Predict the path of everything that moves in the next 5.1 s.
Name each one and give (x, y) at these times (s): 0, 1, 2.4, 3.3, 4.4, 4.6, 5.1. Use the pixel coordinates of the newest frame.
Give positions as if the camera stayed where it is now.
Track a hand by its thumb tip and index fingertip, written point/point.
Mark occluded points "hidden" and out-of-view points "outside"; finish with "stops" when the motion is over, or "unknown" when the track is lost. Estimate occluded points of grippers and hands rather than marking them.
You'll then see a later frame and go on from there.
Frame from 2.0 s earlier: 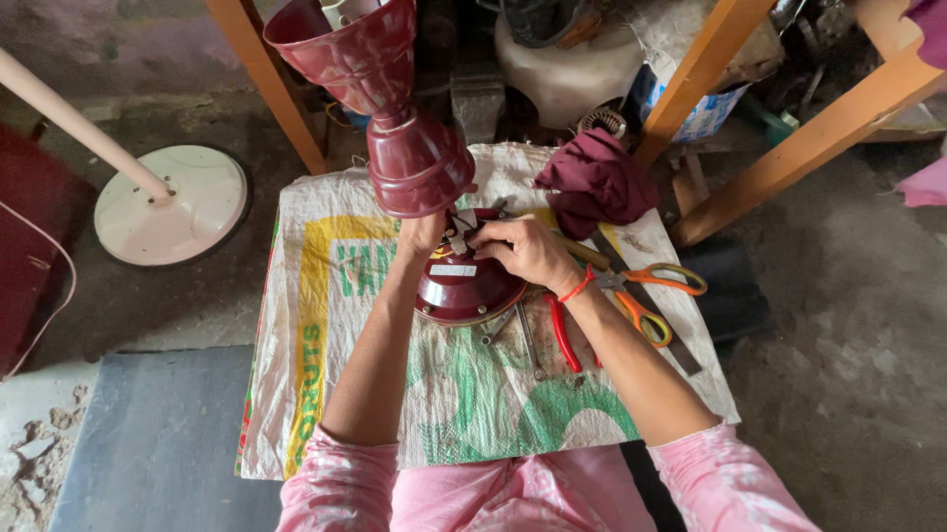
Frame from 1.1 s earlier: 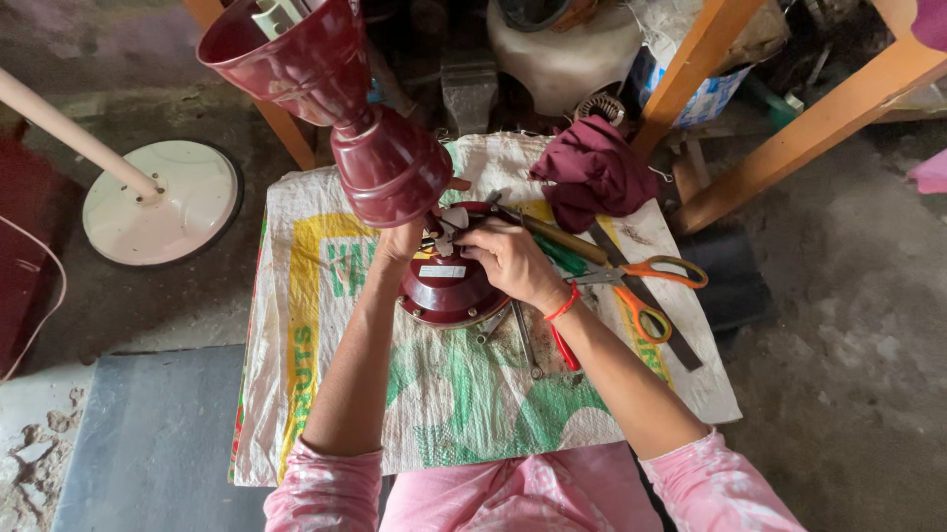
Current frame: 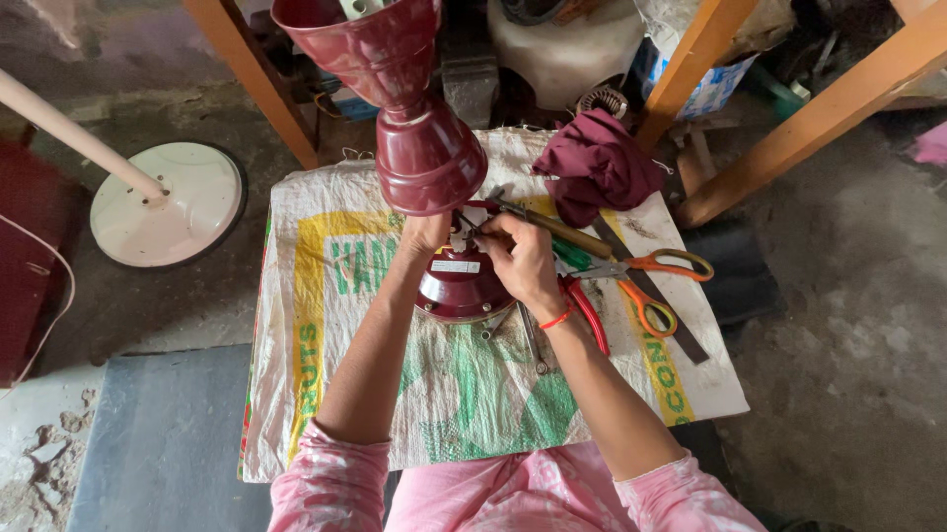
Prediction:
left hand: (448, 175)/(459, 186) (421, 271)/(387, 254) (478, 308)/(390, 251) (466, 302)/(411, 274) (478, 299)/(466, 251) (477, 306)/(461, 252) (478, 300)/(456, 249)
right hand: (481, 238)/(482, 231) (527, 311)/(546, 280) (522, 279)/(530, 262) (515, 271)/(543, 244) (535, 272)/(539, 238) (561, 242)/(554, 224) (517, 216)/(522, 207)

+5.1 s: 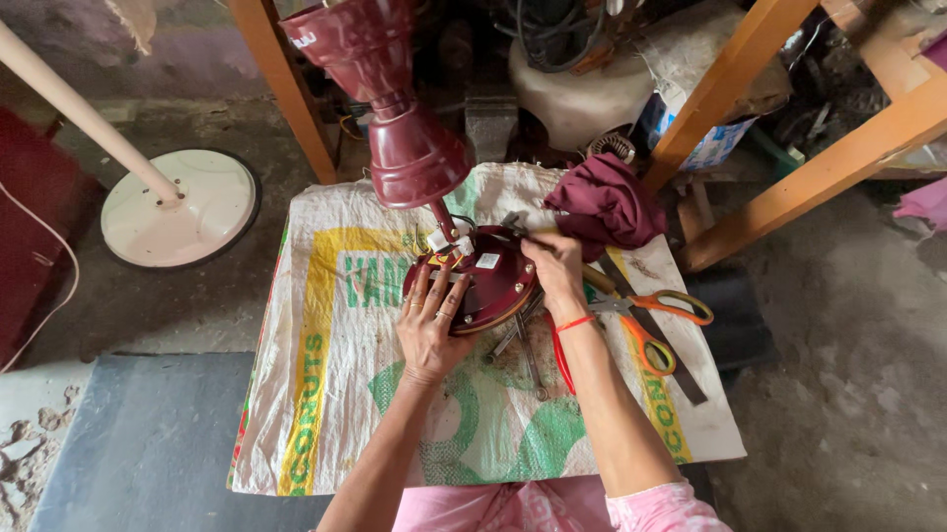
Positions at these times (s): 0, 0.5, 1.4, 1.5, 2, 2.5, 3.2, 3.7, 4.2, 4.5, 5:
yellow tester screwdriver: hidden hidden (553, 257) (534, 253) (519, 232) (515, 234) (509, 238) stops
left hand: (482, 321)/(464, 270) (472, 336)/(453, 285) (479, 322)/(465, 272) (487, 313)/(471, 264) (482, 312)/(473, 253) (484, 307)/(475, 247) (482, 307)/(474, 248) (480, 305)/(471, 248) stops
right hand: (522, 244)/(527, 235) (528, 278)/(527, 271) (567, 265)/(572, 245) (553, 260)/(555, 243) (521, 233)/(523, 218) (518, 236)/(519, 225) (505, 241)/(518, 230) (510, 239)/(516, 234) (511, 249)/(510, 244) (502, 242)/(510, 233) (501, 247)/(509, 212)

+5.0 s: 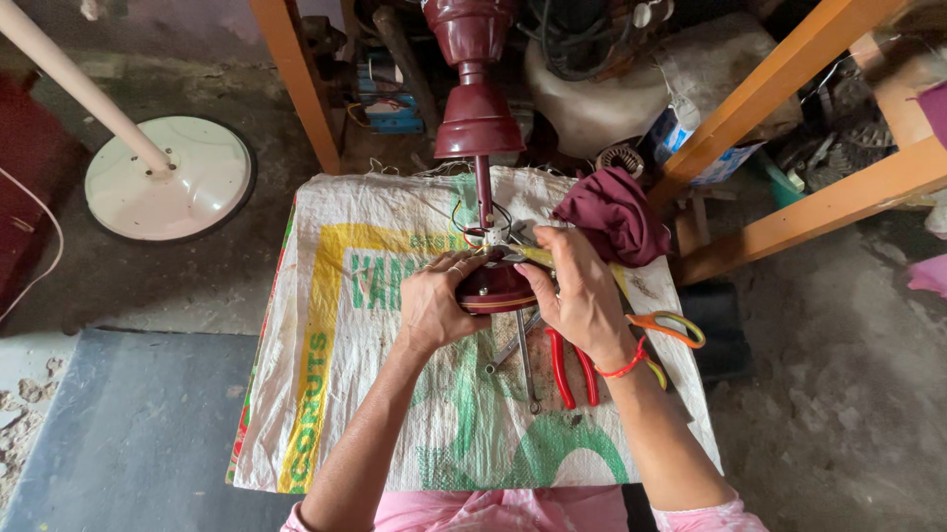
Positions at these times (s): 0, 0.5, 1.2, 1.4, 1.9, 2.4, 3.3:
right hand: (528, 264)/(542, 232) (525, 271)/(544, 233) (526, 258)/(537, 245) (525, 265)/(537, 232) (523, 262)/(542, 231) (524, 255)/(543, 227) (526, 264)/(520, 245)

